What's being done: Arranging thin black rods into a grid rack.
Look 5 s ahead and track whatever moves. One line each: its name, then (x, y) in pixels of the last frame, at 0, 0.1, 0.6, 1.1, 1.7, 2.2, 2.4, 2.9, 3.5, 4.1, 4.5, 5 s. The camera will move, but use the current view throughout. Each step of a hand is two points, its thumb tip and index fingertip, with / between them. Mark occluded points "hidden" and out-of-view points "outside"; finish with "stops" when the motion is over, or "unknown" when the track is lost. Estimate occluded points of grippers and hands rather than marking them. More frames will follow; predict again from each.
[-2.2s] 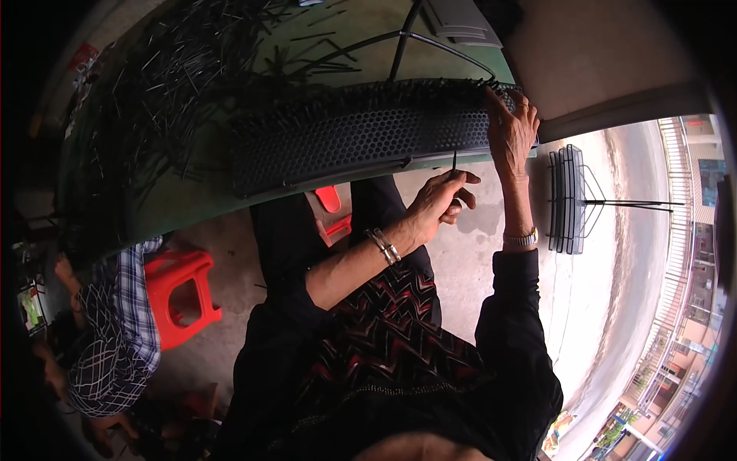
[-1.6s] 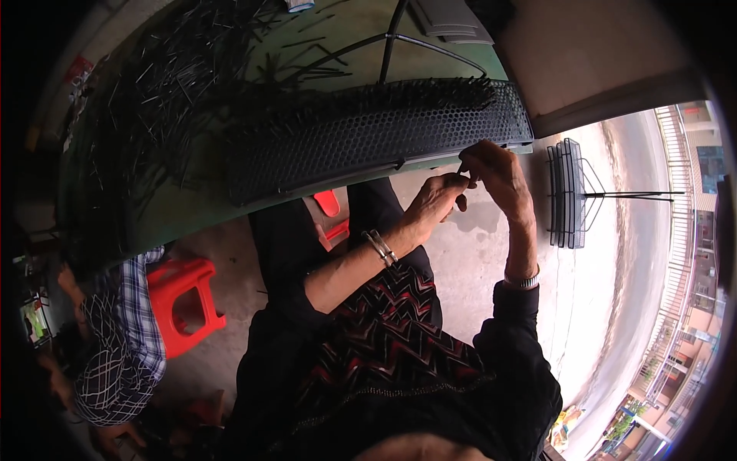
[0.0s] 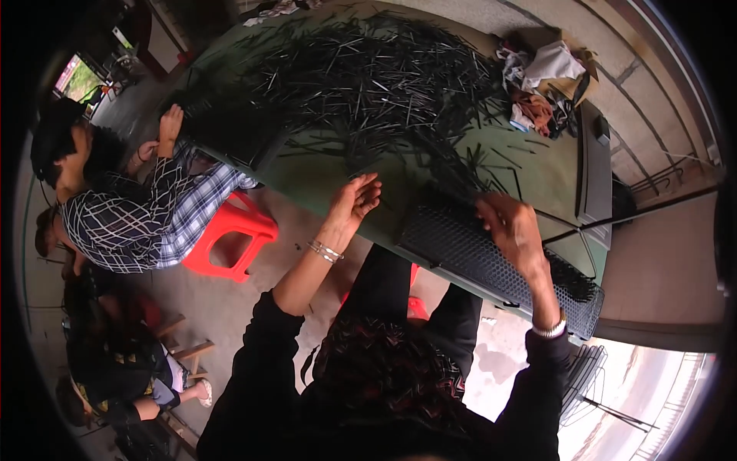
bundle of thin black rods: hidden hidden hidden hidden hidden (395, 142) (398, 140) (425, 124) (432, 120) (429, 118) (431, 120) (432, 124)
left hand: (364, 175)/(375, 181) (356, 182)/(366, 185) (364, 164)/(350, 153) (375, 159)/(371, 133) (389, 167)/(394, 150) (389, 154)/(390, 144) (393, 146)/(393, 144) (429, 106)/(432, 127) (429, 92)/(438, 94) (416, 91)/(423, 93) (415, 90)/(421, 96) (430, 91)/(433, 95)
right hand: (486, 205)/(484, 200) (447, 157)/(453, 156) (404, 117)/(419, 87) (401, 128)/(419, 91) (406, 129)/(417, 102) (397, 131)/(416, 106) (399, 131)/(414, 111) (422, 132)/(438, 121) (429, 122)/(439, 95) (449, 89)/(449, 79) (449, 96)/(450, 93) (444, 114)/(429, 129)

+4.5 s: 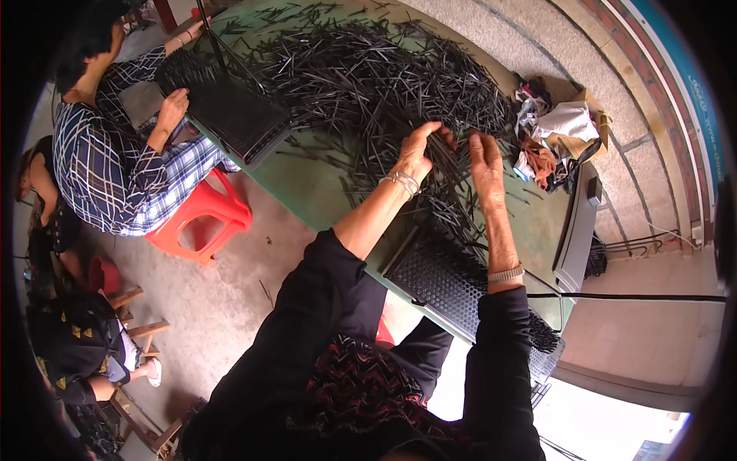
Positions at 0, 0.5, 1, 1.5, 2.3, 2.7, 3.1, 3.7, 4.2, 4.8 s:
bundle of thin black rods: (444, 156) (445, 160) (431, 148) (417, 164) (418, 176) (391, 138) (352, 135) (362, 158) (400, 170) (399, 170)
left hand: (437, 120)/(441, 128) (454, 127)/(454, 131) (436, 163)/(423, 148) (426, 180)/(413, 160) (422, 189)/(415, 179) (406, 158)/(402, 154) (361, 117)/(361, 116) (370, 137)/(373, 141) (396, 139)/(405, 146) (398, 131)/(408, 138)
right hand: (471, 138)/(471, 134) (459, 153)/(440, 163) (395, 159)/(456, 126) (411, 141)/(422, 144) (433, 132)/(425, 132) (454, 116)/(450, 119) (362, 191)/(377, 174) (403, 156)/(406, 153) (414, 151)/(417, 157) (407, 155)/(411, 154)

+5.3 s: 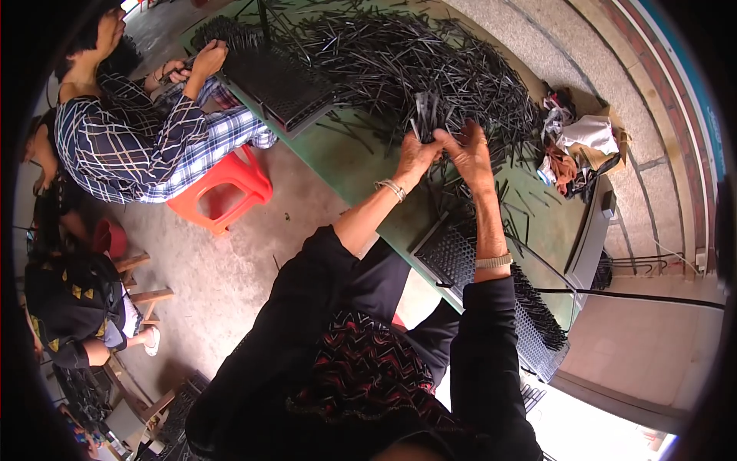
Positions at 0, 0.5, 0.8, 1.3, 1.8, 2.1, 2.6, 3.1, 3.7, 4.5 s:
bundle of thin black rods: (426, 119) (439, 155) (436, 165) (433, 168) (408, 166) (394, 151) (393, 157) (397, 169) (431, 267) (432, 279)
left hand: (445, 139)/(440, 134) (443, 168)/(435, 147) (443, 176)/(434, 154) (439, 178)/(433, 165) (414, 155)/(419, 158) (414, 157)/(408, 153) (405, 163)/(401, 158) (412, 164)/(411, 164) (449, 263)/(447, 269) (451, 278)/(451, 280)
right hand: (434, 132)/(458, 119) (428, 145)/(450, 144) (434, 146)/(443, 140) (493, 123)/(476, 124) (421, 134)/(420, 144) (427, 182)/(431, 182) (429, 170)/(438, 167) (508, 226)/(511, 227) (475, 230)/(479, 229) (497, 245)/(497, 246)

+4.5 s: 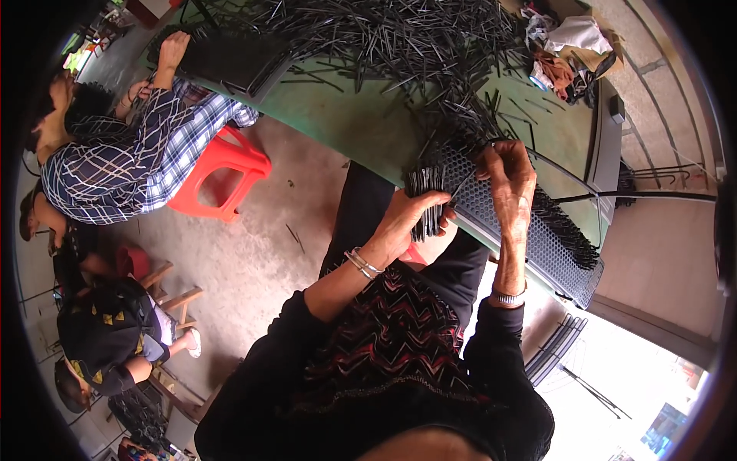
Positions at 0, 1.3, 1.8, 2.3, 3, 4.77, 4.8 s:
bundle of thin black rods: (427, 202) (427, 202) (428, 199) (423, 203) (430, 204) (439, 213) (441, 213)
left hand: (447, 196)/(450, 199) (446, 200)/(445, 205) (446, 194)/(447, 200) (446, 195)/(448, 198) (448, 197)/(451, 205) (462, 217)/(459, 220) (463, 218)/(459, 221)
right hand: (489, 149)/(489, 151) (488, 137)/(488, 136) (466, 143)/(470, 131) (499, 146)/(501, 147) (490, 147)/(495, 145) (472, 166)/(474, 157) (472, 171)/(471, 162)

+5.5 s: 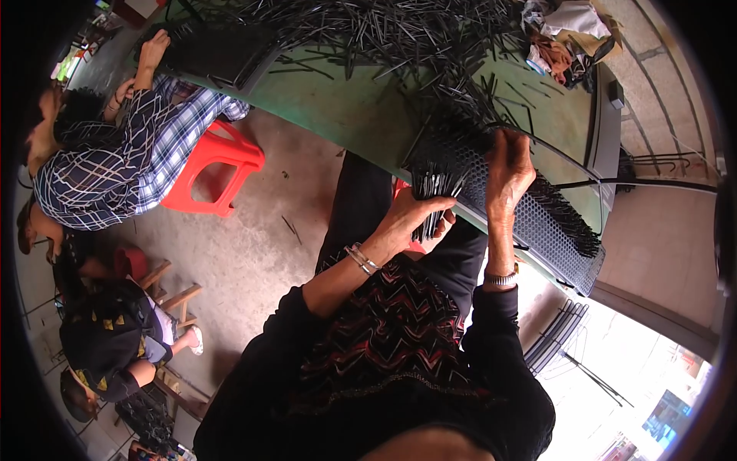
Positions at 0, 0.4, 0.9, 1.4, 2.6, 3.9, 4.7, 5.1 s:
left hand: (454, 202)/(453, 205) (456, 198)/(454, 204) (458, 205)/(457, 208) (453, 198)/(453, 204) (457, 194)/(459, 195) (452, 193)/(458, 195) (454, 189)/(458, 193) (461, 192)/(465, 196)
right hand: (498, 135)/(497, 133) (479, 145)/(481, 132) (504, 154)/(501, 153) (505, 138)/(505, 135) (473, 173)/(467, 172) (510, 149)/(509, 144) (481, 163)/(489, 148) (472, 180)/(466, 173)

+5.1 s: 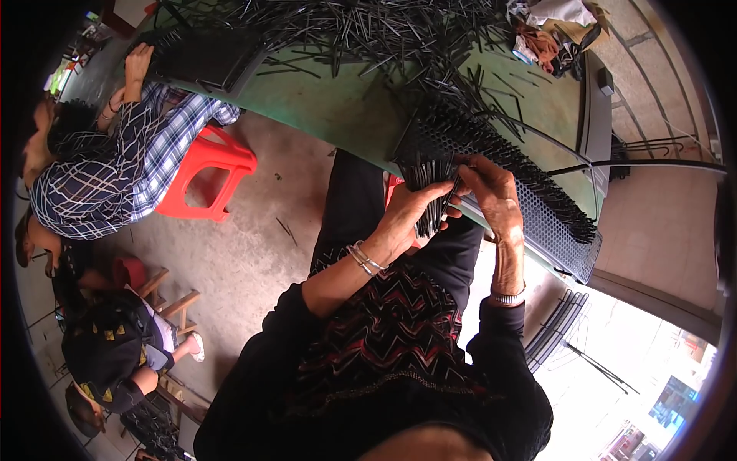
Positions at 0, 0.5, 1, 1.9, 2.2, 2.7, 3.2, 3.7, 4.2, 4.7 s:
bundle of thin black rods: (431, 194) (430, 196) (431, 199) (431, 201) (434, 203) (436, 204) (442, 216) stops
left hand: (451, 181)/(455, 185) (453, 187)/(454, 189) (452, 187)/(455, 197) (450, 190)/(451, 199) (454, 193)/(456, 200) (459, 197)/(459, 203) (459, 198)/(466, 198) (468, 205)/(468, 209) stops
right hand: (462, 170)/(455, 162) (476, 169)/(471, 166) (510, 143)/(510, 139) (494, 145)/(491, 130) (491, 155)/(499, 136) (476, 185)/(473, 184) (529, 162)/(525, 162) (523, 159)/(521, 160) (522, 157)/(522, 154) (516, 147)/(515, 142)

